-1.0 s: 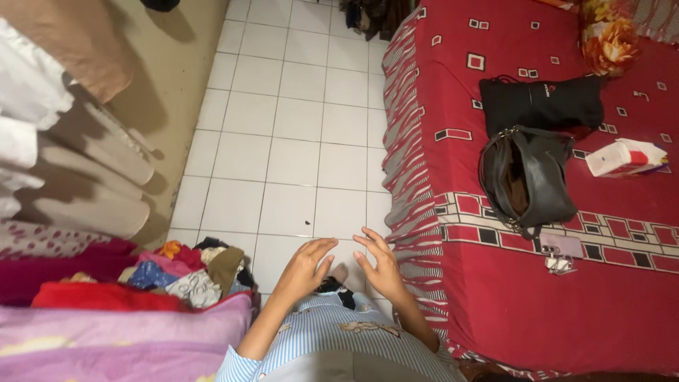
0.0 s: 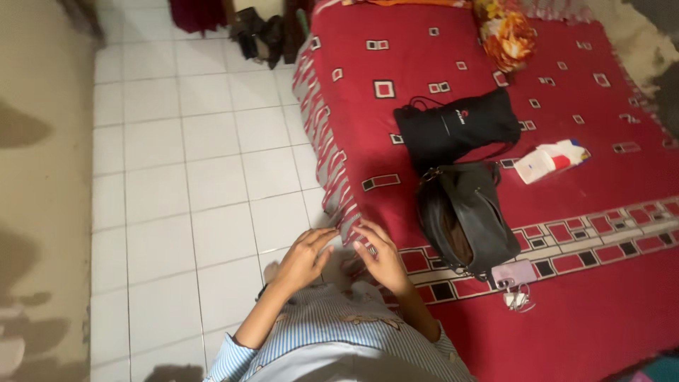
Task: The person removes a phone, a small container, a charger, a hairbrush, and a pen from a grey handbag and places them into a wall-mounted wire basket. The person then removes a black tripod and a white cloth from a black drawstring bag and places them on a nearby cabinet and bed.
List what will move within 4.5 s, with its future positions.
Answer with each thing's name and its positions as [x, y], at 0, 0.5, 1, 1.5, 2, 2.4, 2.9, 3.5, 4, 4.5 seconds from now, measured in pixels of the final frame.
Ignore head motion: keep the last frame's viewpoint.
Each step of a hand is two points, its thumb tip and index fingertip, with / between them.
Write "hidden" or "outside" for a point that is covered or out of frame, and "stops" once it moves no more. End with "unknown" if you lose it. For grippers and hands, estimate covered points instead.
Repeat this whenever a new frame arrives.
black drawstring bag: [458, 126] [458, 126] [458, 126] [458, 126] [458, 126] [458, 126] [458, 126] [455, 129] [463, 103] [453, 90]
left hand: [331, 248]/[337, 230] [334, 154]/[343, 142] [357, 122]/[368, 113] [398, 88]/[408, 80] [444, 72]/[456, 68] [463, 87]/[475, 86] [474, 107]/[488, 91] [480, 110]/[480, 108] [438, 93]/[440, 93] [439, 67]/[445, 56]
right hand: [358, 247]/[358, 231] [358, 171]/[364, 160] [382, 122]/[388, 106] [418, 98]/[423, 91] [456, 93]/[470, 89] [465, 101]/[484, 98] [464, 118]/[488, 117] [457, 125]/[476, 129] [448, 80]/[477, 74] [422, 97]/[429, 97]

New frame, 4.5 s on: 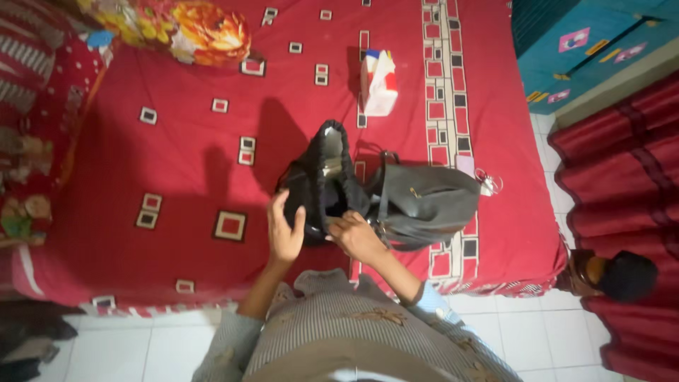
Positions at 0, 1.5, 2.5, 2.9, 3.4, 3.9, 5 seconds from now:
black drawstring bag: [321, 189] [333, 227] [339, 217] [334, 230] [333, 226] [322, 206] [313, 223]
folded white cloth: [332, 168] [311, 215] [320, 206] [348, 187] [409, 144] [466, 160] [455, 246]
left hand: [301, 209]/[286, 192] [299, 254]/[287, 220] [305, 236]/[295, 201] [305, 243]/[296, 206] [308, 246]/[297, 212] [299, 215]/[310, 185] [392, 180]/[435, 174]
right hand: [329, 240]/[333, 232] [326, 241]/[318, 204] [335, 231]/[333, 203] [379, 207]/[389, 186] [476, 178]/[485, 154] [554, 201]/[527, 172] [543, 285]/[524, 260]

